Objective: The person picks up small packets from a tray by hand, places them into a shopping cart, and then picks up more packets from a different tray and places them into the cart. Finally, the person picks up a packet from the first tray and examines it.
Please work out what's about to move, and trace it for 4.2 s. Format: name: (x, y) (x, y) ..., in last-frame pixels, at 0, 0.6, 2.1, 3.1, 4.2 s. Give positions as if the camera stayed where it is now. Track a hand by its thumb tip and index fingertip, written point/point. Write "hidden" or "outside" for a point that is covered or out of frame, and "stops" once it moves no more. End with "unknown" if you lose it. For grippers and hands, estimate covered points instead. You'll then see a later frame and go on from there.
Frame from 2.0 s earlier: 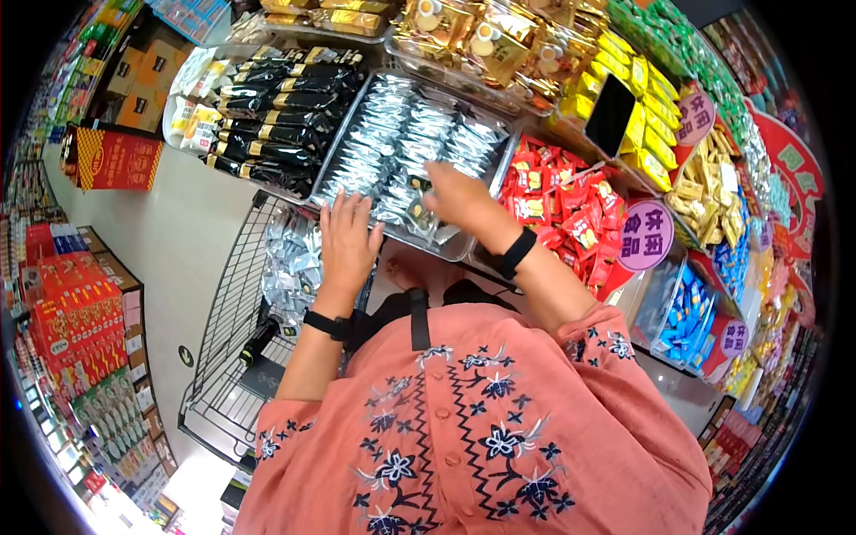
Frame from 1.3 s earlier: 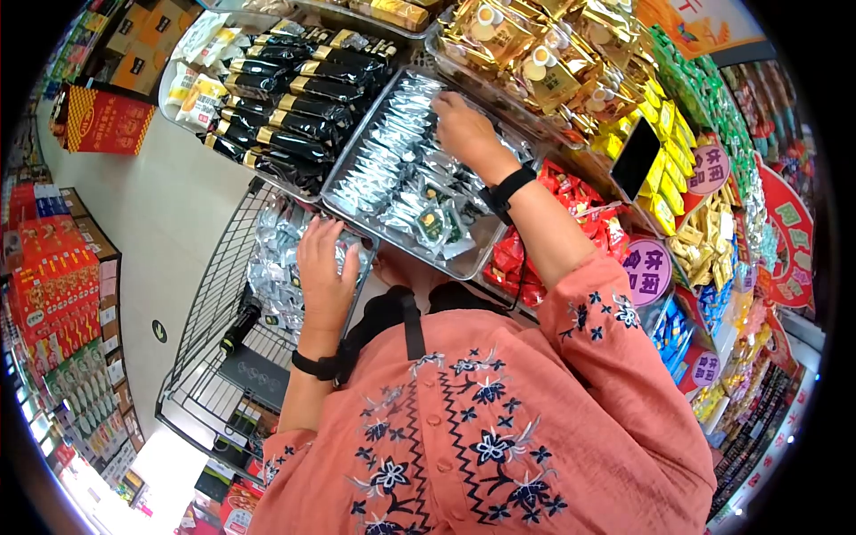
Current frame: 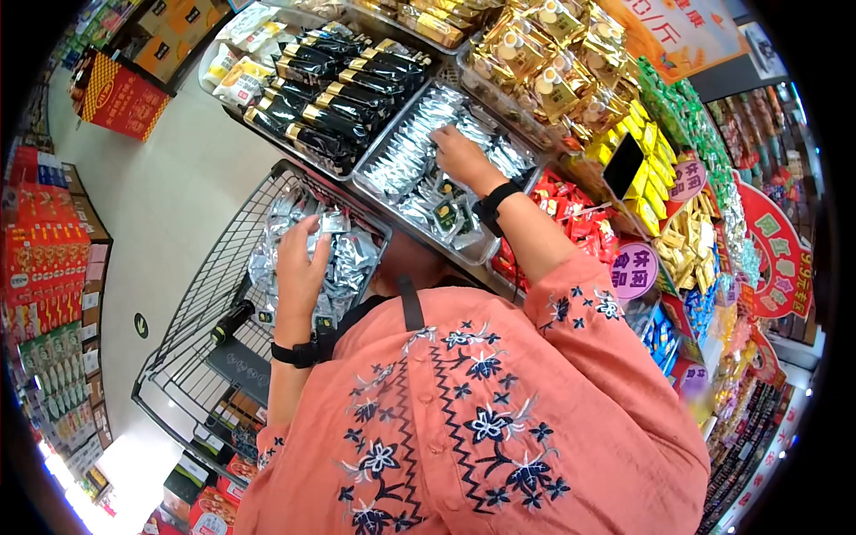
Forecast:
left hand: (325, 239)/(315, 220) (336, 261)/(326, 248) (409, 197)/(402, 168) (404, 203)/(393, 163) (415, 193)/(397, 157)
right hand: (439, 149)/(430, 137) (426, 151)/(436, 138) (444, 147)/(447, 140) (423, 155)/(432, 130) (419, 142)/(436, 112)

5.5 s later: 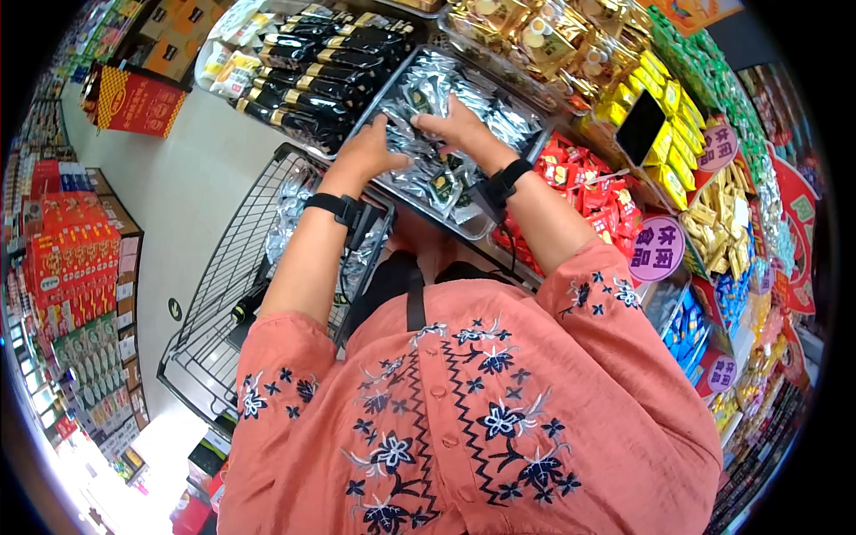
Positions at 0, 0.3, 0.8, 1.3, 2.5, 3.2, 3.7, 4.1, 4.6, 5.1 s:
bunch of silver snack packets: (408, 131) (414, 124) (419, 111) (308, 192) hidden hidden hidden hidden hidden hidden
bunch of silver snack packets: (433, 68) (433, 68) (433, 68) (433, 68) (429, 78) (427, 82) (427, 84) (404, 96) (312, 218) hidden
left hand: (405, 163)/(379, 122) (406, 157)/(389, 126) (403, 137)/(383, 113) (312, 220)/(297, 210) (423, 86)/(400, 99) (419, 82)/(421, 95) (420, 90)/(411, 90) (394, 113)/(381, 105) (306, 253)/(314, 251) (437, 161)/(410, 140)
right hand: (415, 119)/(430, 106) (413, 127)/(427, 116) (422, 121)/(429, 108) (311, 210)/(319, 184) (442, 82)/(459, 57) (440, 79)/(451, 70) (447, 76)/(449, 57) (444, 102)/(440, 73) (345, 236)/(330, 216) (468, 96)/(479, 74)

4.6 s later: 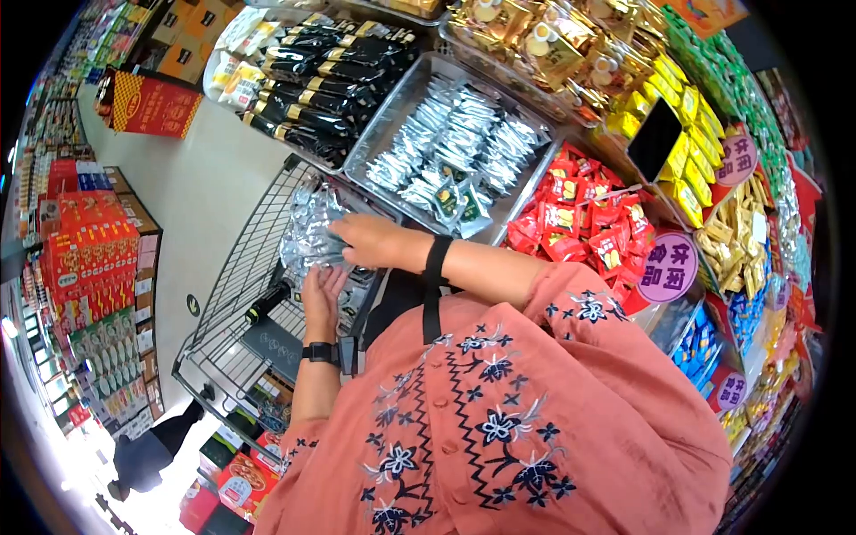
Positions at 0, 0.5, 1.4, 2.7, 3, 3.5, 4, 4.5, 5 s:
bunch of silver snack packets: (469, 120) (469, 120) (455, 128) (347, 172) (306, 252) (328, 230) hidden hidden hidden
bunch of silver snack packets: (512, 150) (512, 150) (512, 150) (512, 150) (512, 150) (512, 150) (512, 150) (499, 154) (494, 157)
left hand: (314, 265)/(322, 261) (438, 178)/(413, 155) (450, 140)/(437, 153) (348, 197)/(347, 188) (308, 273)/(318, 261) (332, 237)/(323, 222) (469, 184)/(453, 151) (478, 195)/(461, 155) (494, 197)/(462, 143)
right hand: (348, 252)/(334, 231) (472, 107)/(484, 83) (454, 107)/(470, 90) (361, 156)/(360, 110) (313, 252)/(300, 224) (448, 142)/(457, 118) (523, 134)/(539, 122) (518, 135)/(533, 126) (509, 133)/(526, 118)

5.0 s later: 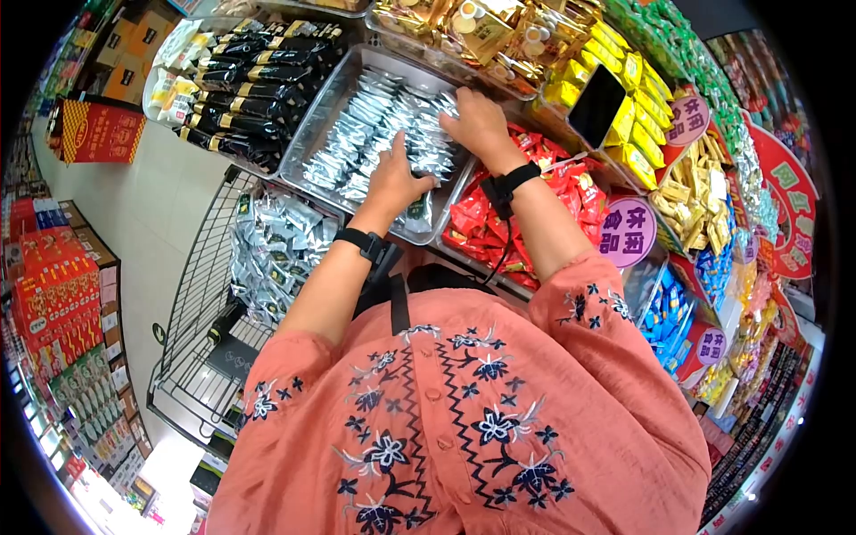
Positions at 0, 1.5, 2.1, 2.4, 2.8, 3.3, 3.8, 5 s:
bunch of silver snack packets: (429, 142) (261, 253) hidden hidden hidden hidden hidden hidden
bunch of silver and green packets: (415, 211) (415, 211) (415, 211) (406, 207) (402, 193) (337, 209) (255, 252) hidden
left hand: (433, 183)/(396, 132) (301, 283)/(256, 261) (323, 222)/(304, 197) (397, 204)/(385, 173) (389, 183)/(376, 175) (326, 203)/(333, 199) (259, 268)/(245, 262) (374, 150)/(341, 119)
right hand: (443, 116)/(460, 99) (270, 256)/(263, 217) (395, 174)/(401, 157) (421, 197)/(422, 183) (418, 182)/(417, 168) (345, 183)/(341, 172) (378, 181)/(380, 176) (400, 194)/(404, 184)

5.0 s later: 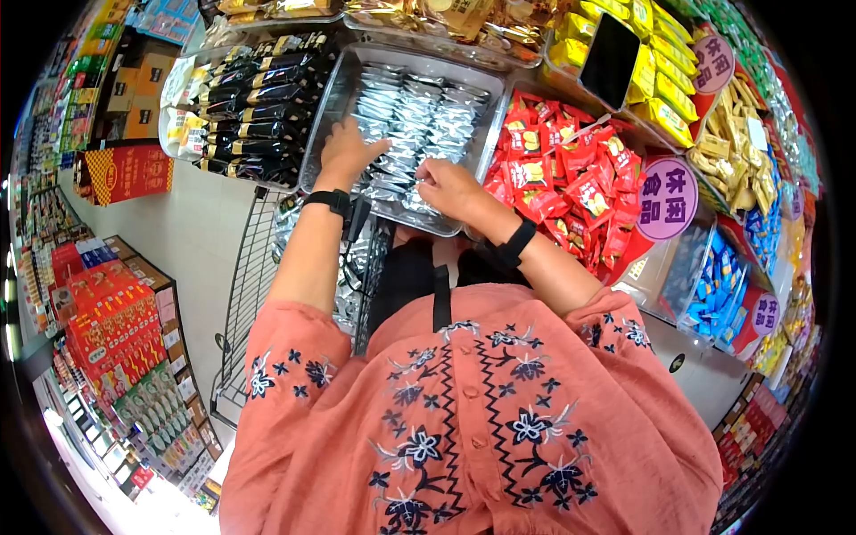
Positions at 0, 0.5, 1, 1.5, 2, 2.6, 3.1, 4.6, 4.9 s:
bunch of silver snack packets: (369, 138) (369, 138) (369, 138) (373, 139) (383, 137) (400, 152) (410, 152) (365, 166) (337, 183)
left hand: (389, 146)/(351, 121) (383, 150)/(359, 120) (382, 155)/(363, 120) (371, 150)/(362, 121) (358, 158)/(361, 140) (375, 201)/(382, 185) (365, 167)/(346, 151) (348, 206)/(299, 166) (328, 228)/(271, 193)
right hand: (419, 188)/(423, 177) (417, 186)/(420, 178) (417, 184)/(420, 177) (416, 185)/(418, 178) (404, 161)/(408, 141) (396, 164)/(410, 150) (403, 163)/(411, 149) (378, 163)/(374, 156) (349, 183)/(345, 176)

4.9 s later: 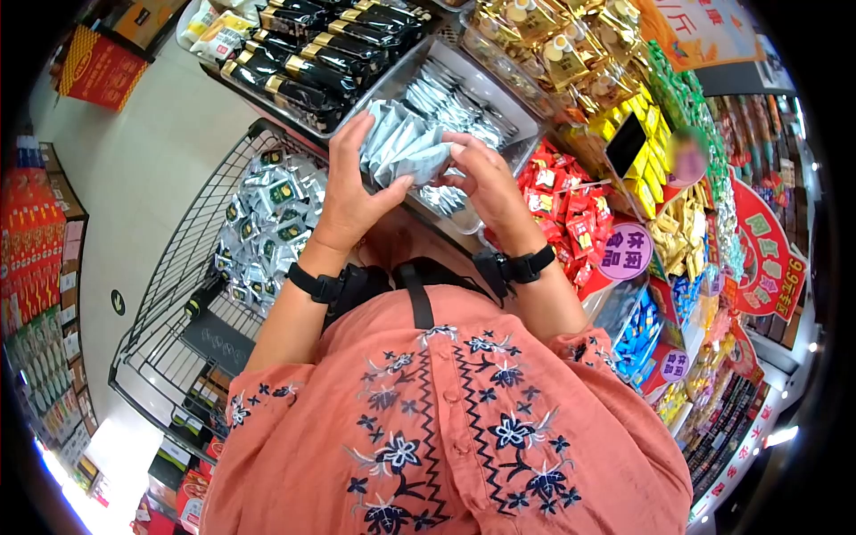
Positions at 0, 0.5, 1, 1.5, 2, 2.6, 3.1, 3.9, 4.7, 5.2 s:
bunch of silver snack packets: (404, 144) (273, 217) (252, 220) hidden hidden hidden hidden hidden hidden hidden
small bunch of silver and green packets: (376, 137) (376, 137) (373, 138) (373, 136) (391, 121) (308, 227) hidden hidden hidden hidden
left hand: (405, 179)/(371, 116) (256, 218)/(265, 213) (242, 236)/(246, 232) (263, 244)/(265, 240) (291, 232)/(295, 230) (258, 224)/(280, 230) (385, 152)/(368, 112) (400, 157)/(408, 128) (390, 143)/(391, 141) (412, 130)/(406, 132)
right hand: (457, 146)/(436, 140) (422, 150)/(423, 145) (374, 157)/(381, 121) (375, 153)/(376, 119) (388, 128)/(404, 109) (315, 240)/(317, 207) (413, 190)/(403, 187) (481, 176)/(474, 172) (475, 177)/(469, 172) (467, 169)/(464, 162)

